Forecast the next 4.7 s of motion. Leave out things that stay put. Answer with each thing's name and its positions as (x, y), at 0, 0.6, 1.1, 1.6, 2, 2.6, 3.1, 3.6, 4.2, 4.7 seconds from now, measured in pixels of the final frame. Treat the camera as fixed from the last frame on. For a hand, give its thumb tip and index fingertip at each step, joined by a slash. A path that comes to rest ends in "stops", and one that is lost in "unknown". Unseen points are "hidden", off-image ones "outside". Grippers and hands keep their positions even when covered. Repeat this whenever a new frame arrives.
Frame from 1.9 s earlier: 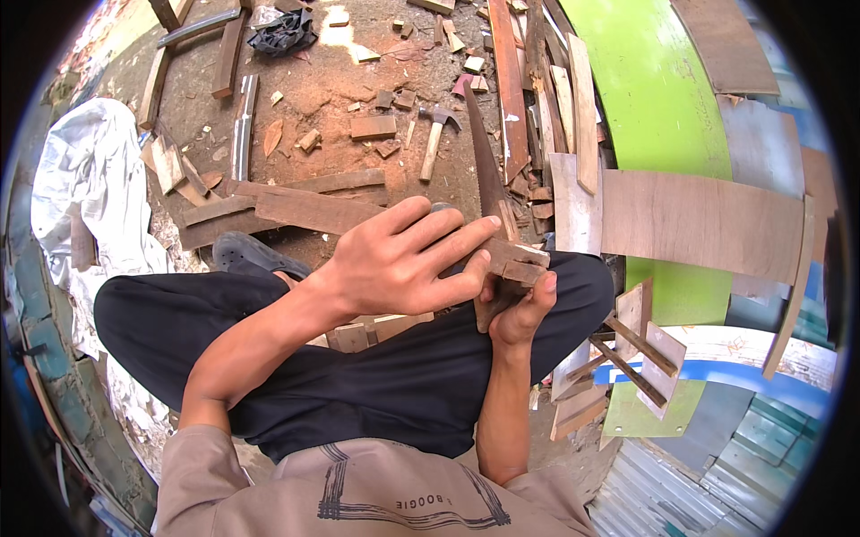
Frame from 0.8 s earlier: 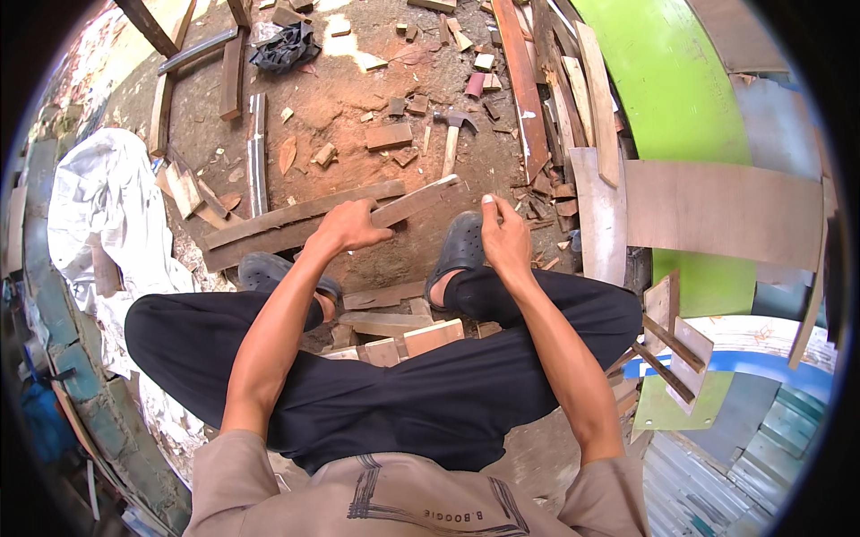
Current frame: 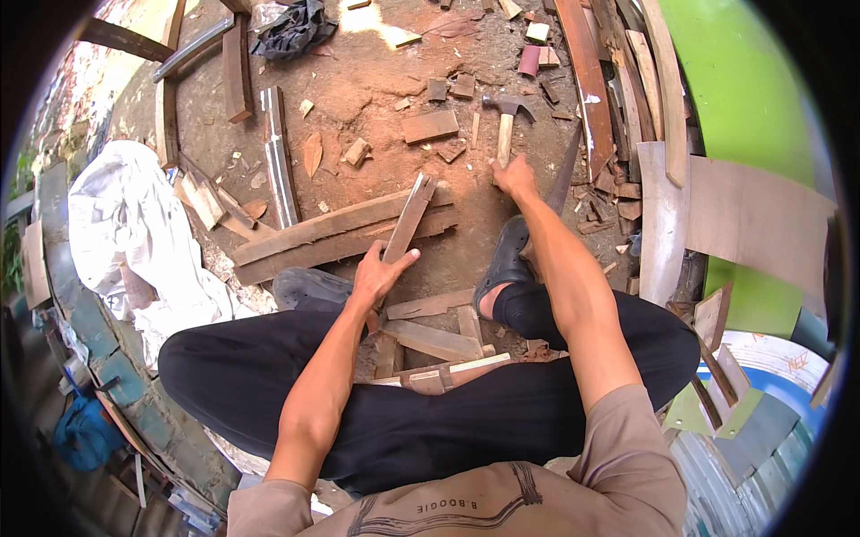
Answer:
notched wooden plank: (398, 246) (414, 236) (433, 224) (435, 221) (428, 219) (427, 220) (426, 218) (416, 209) (387, 258) (497, 349)
claw hammer with wooden handle: (507, 129) (507, 142) (530, 155) (502, 193) (597, 178) (635, 189) (517, 171) (488, 225) (514, 216) (514, 216)
left hand: (416, 254)/(391, 253) (436, 250)/(408, 241) (442, 243)/(418, 229) (445, 242)/(419, 239) (438, 242)/(412, 243) (436, 242)/(412, 245) (432, 244)/(410, 242) (425, 249)/(421, 238) (400, 342)/(415, 294) (456, 393)/(471, 325)
right hand: (494, 163)/(518, 162) (493, 151)/(493, 158) (515, 183)/(527, 178) (488, 207)/(496, 218) (523, 176)/(525, 199) (536, 164)/(538, 188) (501, 204)/(504, 214) (469, 240)/(471, 249) (519, 126)/(519, 118) (588, 362)/(582, 296)

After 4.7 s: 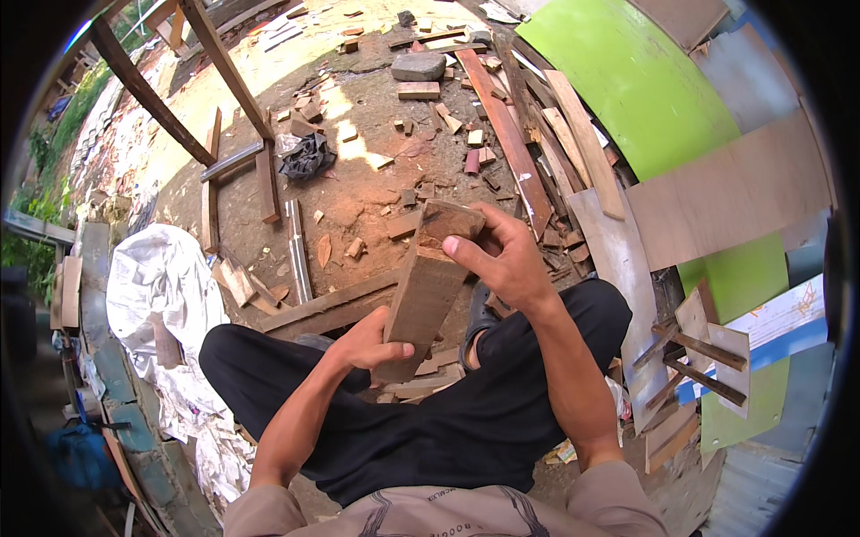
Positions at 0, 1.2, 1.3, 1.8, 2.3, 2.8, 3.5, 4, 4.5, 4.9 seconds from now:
notched wooden plank: (425, 295) (397, 304) (400, 308) (390, 304) (375, 279) (344, 271) (299, 283) (314, 277) stops
hand saw with wooden handle: hidden (509, 248) (515, 259) (515, 259) (516, 221) (483, 269) (385, 296) (345, 277) (339, 270) (331, 265)
left hand: (413, 351)/(429, 323) (437, 312)/(397, 262) (429, 293)/(388, 261) (404, 259)/(377, 256) (397, 267)/(375, 238) (368, 266)/(337, 244) (329, 270)/(307, 264) (331, 272)/(315, 256) (324, 267)/(308, 248) (329, 270)/(307, 252)
right hand: (441, 244)/(441, 228) (489, 279)/(507, 271) (495, 300)/(517, 289) (486, 308)/(508, 297) (507, 232)/(518, 246) (489, 309)/(509, 307) (445, 355)/(467, 353) (410, 339)/(437, 339) (399, 341)/(430, 339) (388, 332)/(418, 329)

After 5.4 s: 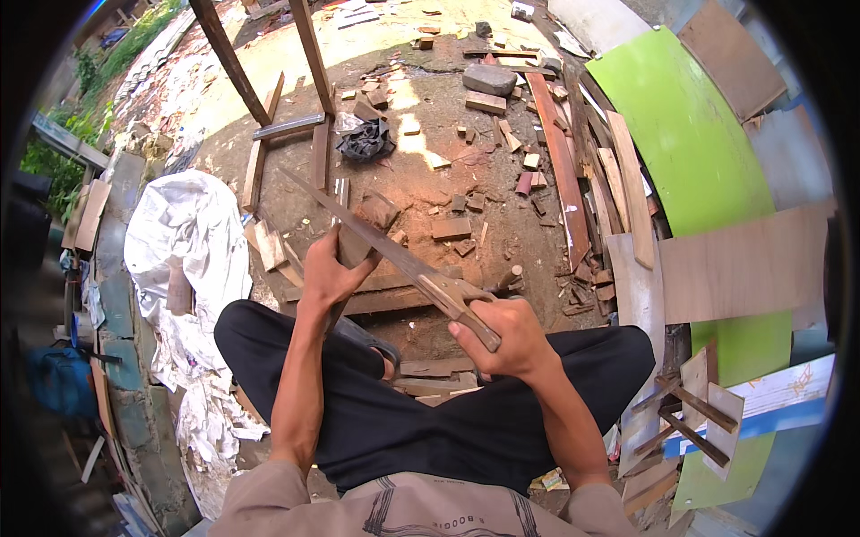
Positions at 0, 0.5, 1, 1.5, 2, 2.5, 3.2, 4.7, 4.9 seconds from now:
notched wooden plank: (352, 255) (337, 250) (359, 240) (364, 160) (327, 134) (359, 103) (376, 94) (389, 134) (382, 131)
hand saw with wooden handle: (400, 258) (368, 246) (411, 194) (782, 270) (472, 188) (381, 182) (370, 202) (586, 102) (555, 109)
left hand: (370, 255)/(353, 233) (366, 249)/(347, 227) (382, 241)/(355, 209) (386, 189)/(358, 138) (361, 135)/(346, 109) (380, 121)/(361, 99) (401, 116)/(381, 95) (417, 150)/(409, 119) (411, 137)/(393, 114)
right hand: (443, 327)/(471, 330) (421, 324)/(445, 324) (415, 274)/(441, 276) (556, 226)/(552, 242) (498, 299)/(505, 307) (486, 274)/(496, 293) (504, 277)/(517, 293) (545, 250)/(556, 264) (528, 252)/(537, 265)

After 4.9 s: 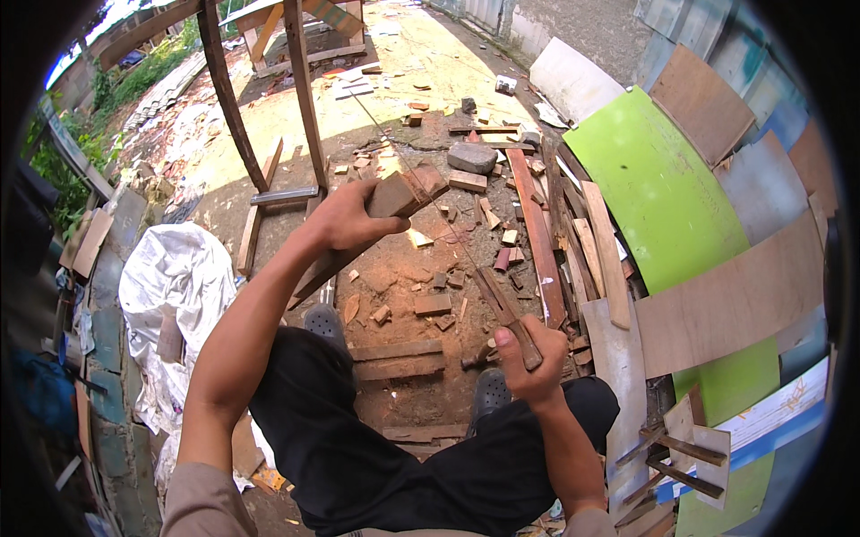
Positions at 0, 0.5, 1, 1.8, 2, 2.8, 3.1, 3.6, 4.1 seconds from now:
notched wooden plank: (376, 219) (383, 219) (390, 219) (373, 243) (395, 254) (468, 286) (471, 285) (470, 287) (477, 298)
hand saw with wooden handle: (470, 262) (450, 238) (483, 204) (570, 286) (524, 288) stops
left hand: (401, 227)/(386, 203) (396, 237)/(381, 204) (409, 239)/(392, 205) (412, 257)/(383, 218) (433, 268)/(403, 222) (460, 224)/(457, 236) (457, 225)/(450, 234) (455, 232)/(433, 240) (443, 236)/(453, 232)
right hand: (497, 330)/(505, 340) (467, 297)/(470, 314) (480, 269)/(489, 279) (559, 303)/(573, 293) (523, 296)/(533, 280) (456, 337)/(457, 309) (464, 345)/(460, 309) (469, 351)/(465, 312) (469, 349)/(464, 304)

